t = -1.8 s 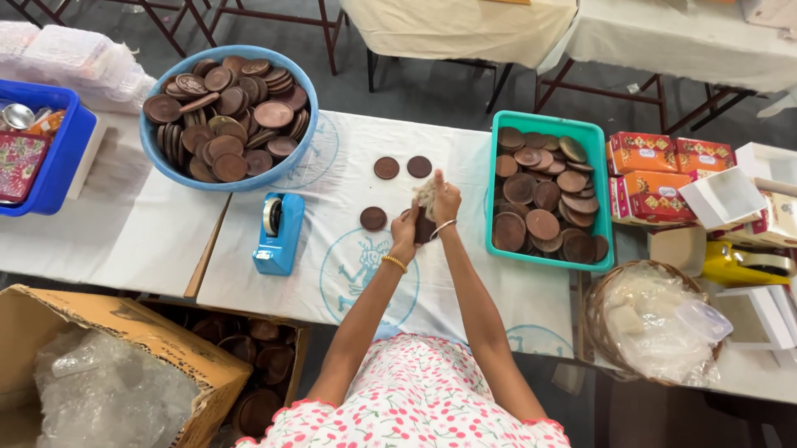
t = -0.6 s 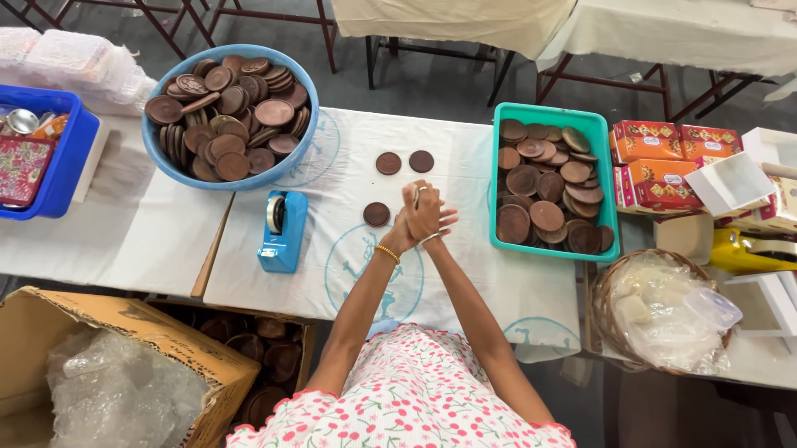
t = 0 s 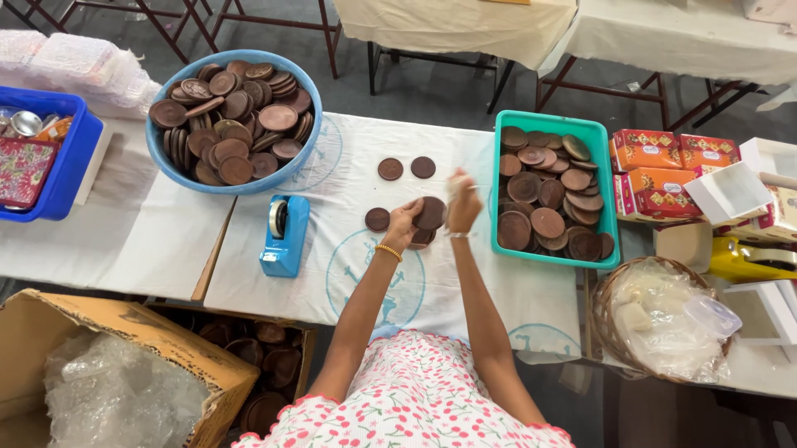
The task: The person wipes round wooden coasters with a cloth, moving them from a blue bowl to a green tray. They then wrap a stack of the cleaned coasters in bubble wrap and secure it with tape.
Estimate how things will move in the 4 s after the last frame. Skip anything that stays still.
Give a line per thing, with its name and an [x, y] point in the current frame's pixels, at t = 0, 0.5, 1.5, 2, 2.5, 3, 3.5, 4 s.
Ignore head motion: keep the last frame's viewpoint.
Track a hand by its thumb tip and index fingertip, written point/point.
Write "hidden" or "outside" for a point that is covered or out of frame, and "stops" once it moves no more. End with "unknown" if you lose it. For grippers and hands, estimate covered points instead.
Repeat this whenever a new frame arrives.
cream wiping cloth: [456, 189] [427, 181] [482, 233] stops
dark round wooden coaster: [428, 213] [417, 214] [418, 222] [420, 230] [416, 234] [414, 230] [413, 232] [441, 234]
left hand: [423, 199]/[429, 199] [418, 188]/[427, 195] [413, 212]/[416, 207] [392, 232]/[390, 227] [402, 244]/[397, 233] [403, 251]/[398, 239] [406, 251]/[399, 223] [393, 247]/[392, 223]
right hand: [467, 177]/[457, 170] [435, 176]/[434, 173] [411, 239]/[415, 202] [428, 244]/[420, 216] [427, 249]/[417, 232] [426, 244]/[419, 233] [422, 240]/[417, 235] [447, 252]/[441, 238]

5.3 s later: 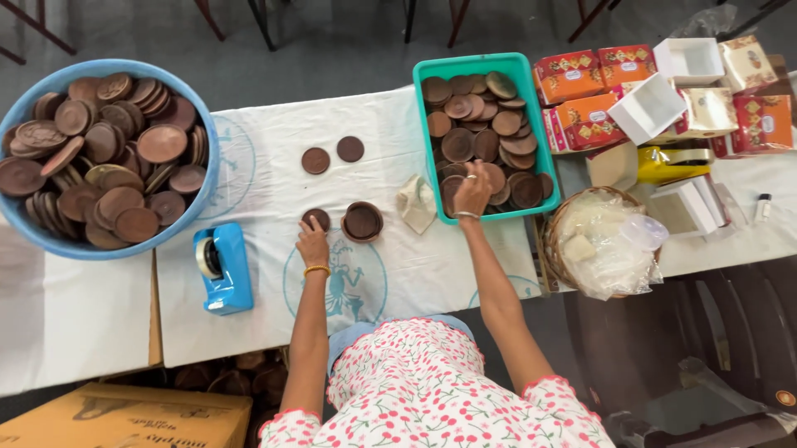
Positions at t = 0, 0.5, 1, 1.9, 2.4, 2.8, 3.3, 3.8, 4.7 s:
cream wiping cloth: [416, 203] [416, 203] [416, 203] [367, 209] [352, 225] [373, 213] [356, 211] [356, 212] [355, 218]
reddish-brown round wooden coaster: [491, 178] [499, 176] [406, 196] [362, 219] [358, 215] [366, 223] [350, 217] [367, 212] [342, 233]
left hand: [322, 230]/[310, 214] [324, 237]/[308, 218] [398, 194]/[403, 191] [354, 213]/[366, 215] [348, 216]/[356, 209] [358, 215]/[368, 212] [340, 212]/[350, 210] [348, 214]/[361, 212] [327, 214]/[355, 201]
right hand: [465, 176]/[466, 163] [494, 163]/[500, 160] [428, 181]/[423, 180] [373, 223]/[361, 211] [360, 234]/[352, 219] [384, 213]/[376, 197] [361, 219]/[350, 202] [362, 235]/[348, 215] [361, 227]/[362, 202]

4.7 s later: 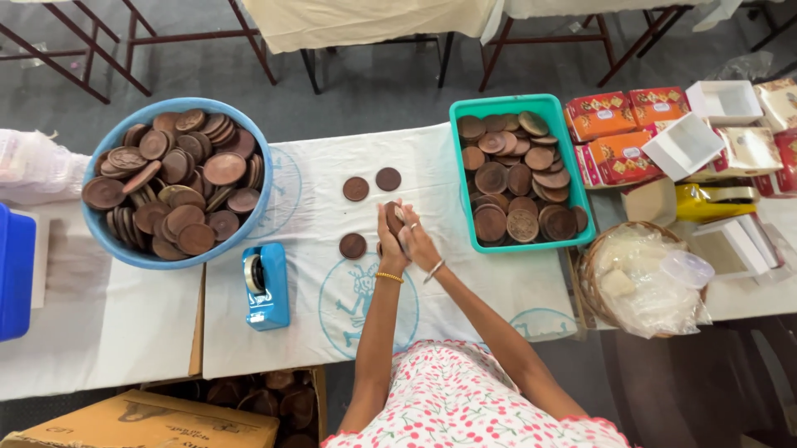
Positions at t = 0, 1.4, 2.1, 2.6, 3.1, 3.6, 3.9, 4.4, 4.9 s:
cream wiping cloth: [401, 215] [393, 192] [409, 196] [394, 188] [414, 195] [431, 211] stops
dark round wooden coaster: hidden hidden hidden hidden hidden [389, 243] [389, 243] [389, 243] [424, 237]
reddish-brown round wooden coaster: [394, 219] [387, 210] [389, 201] [388, 200] [400, 228] [339, 234] [345, 243] [356, 239] [378, 242]
left hand: [378, 206]/[402, 198] [370, 193]/[395, 187] [380, 189]/[386, 194] [376, 189]/[382, 192] [391, 207]/[407, 208] [324, 228]/[329, 224] [331, 236]/[333, 234] [350, 236]/[344, 231] [372, 236]/[364, 231]
right hand: [407, 222]/[408, 200] [395, 202]/[399, 182] [402, 193]/[401, 193] [401, 191]/[393, 198] [416, 188]/[418, 192] [398, 245]/[382, 224] [405, 255]/[379, 230] [399, 240]/[378, 229] [417, 235]/[429, 218]

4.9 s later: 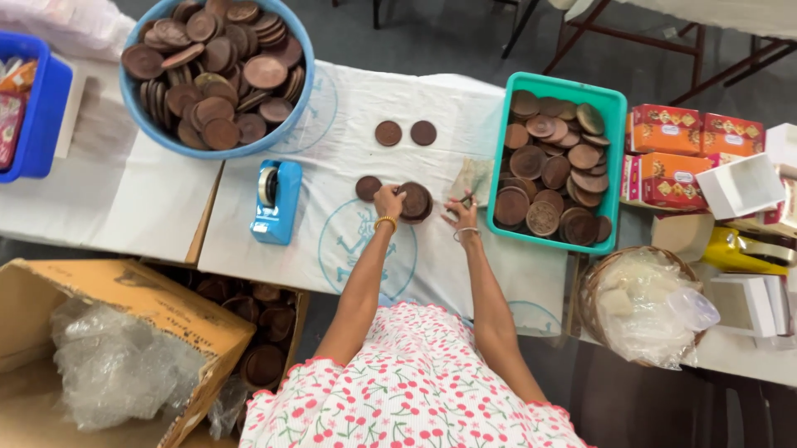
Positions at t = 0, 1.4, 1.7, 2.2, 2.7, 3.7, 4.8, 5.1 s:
cream wiping cloth: [471, 180] [471, 180] [471, 180] [471, 180] [480, 174] [430, 158] [446, 155] [446, 153]
carved round wooden coaster: [543, 218] [543, 218] [543, 218] [560, 206] [432, 192] [424, 185] [426, 158] [434, 163]
left hand: [407, 192]/[401, 184] [398, 200]/[400, 190] [401, 202]/[400, 191] [415, 194]/[406, 177] [398, 172]/[431, 165] [418, 160]/[439, 158] [408, 137]/[428, 127] [415, 140]/[436, 133]
right hand: [452, 204]/[468, 190] [457, 208]/[469, 195] [522, 222]/[555, 199] [532, 207]/[573, 195] [462, 193]/[472, 160] [442, 170]/[439, 152] [440, 168]/[429, 158] [445, 163]/[432, 152]

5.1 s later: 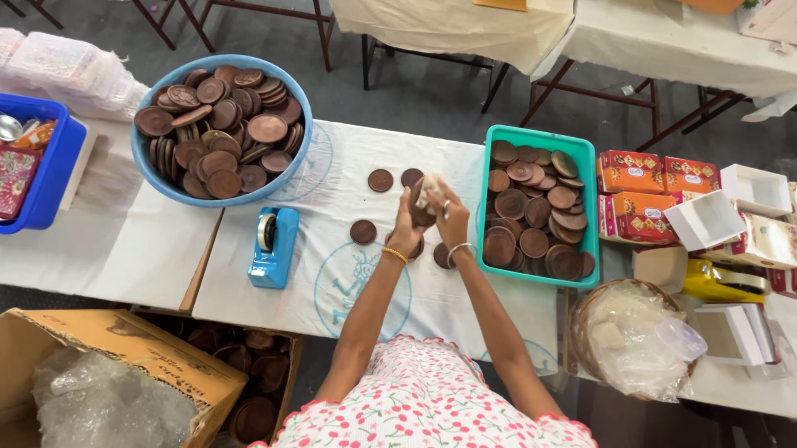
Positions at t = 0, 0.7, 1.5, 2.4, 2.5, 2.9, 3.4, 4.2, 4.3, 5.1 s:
cream wiping cloth: [431, 192] [425, 184] [419, 196] [430, 207] [434, 209] [415, 200] [401, 222] [411, 194] [422, 184] [438, 183]
carved round wooden coaster: [421, 203] [416, 202] [420, 191] [423, 215] [426, 217] [408, 213] [403, 237] [420, 218] [421, 217] [430, 213]
left hand: [404, 186]/[423, 179] [401, 187]/[420, 181] [402, 179]/[420, 171] [412, 199]/[426, 197] [413, 197]/[437, 198] [397, 200]/[425, 198] [393, 221]/[415, 214] [408, 200]/[431, 189] [410, 198]/[430, 188] [412, 194]/[441, 188]
right hand: [432, 204]/[420, 195] [436, 201]/[421, 187] [428, 210]/[417, 198] [436, 218]/[440, 208] [437, 214]/[440, 205] [416, 212]/[417, 193] [397, 242]/[396, 222] [414, 209]/[422, 186] [409, 212]/[410, 187] [437, 198]/[437, 184]

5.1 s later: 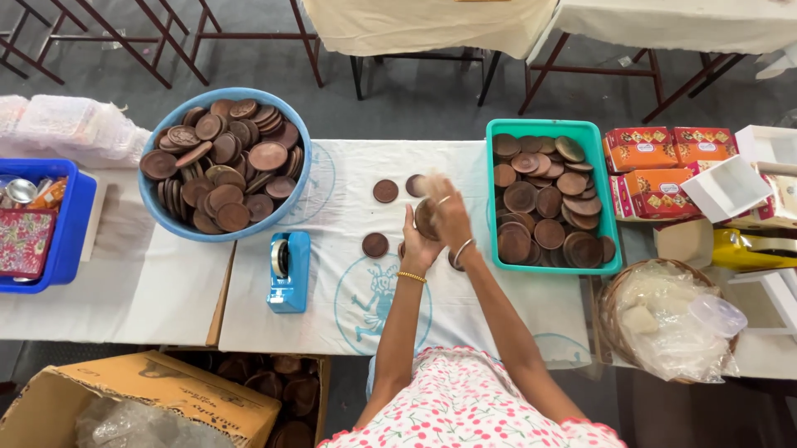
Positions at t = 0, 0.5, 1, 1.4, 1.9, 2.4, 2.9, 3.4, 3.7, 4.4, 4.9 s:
cream wiping cloth: [432, 188] [409, 201] [424, 189] [411, 198] [422, 199] [459, 195] [474, 200] stops
carved round wooden coaster: [428, 219] [426, 227] [426, 228] [416, 234] [415, 229] [434, 243] [428, 246] [429, 236] [425, 241] stops
left hand: [408, 203]/[437, 192] [411, 213]/[435, 199] [411, 210]/[437, 203] [407, 216]/[429, 204] [402, 214]/[424, 206] [401, 219]/[441, 217] [418, 228]/[429, 231] [385, 245]/[381, 242] [396, 250]/[391, 246] [418, 260]/[415, 241] [391, 257]/[374, 231]
right hand: [433, 203]/[432, 189] [412, 217]/[406, 197] [426, 201]/[423, 185] [411, 221]/[406, 201] [422, 217]/[420, 198] [462, 200]/[462, 196] [421, 268]/[424, 223] [438, 234]/[443, 228] [432, 246]/[442, 237] [431, 256]/[434, 230] [464, 270]/[470, 244]

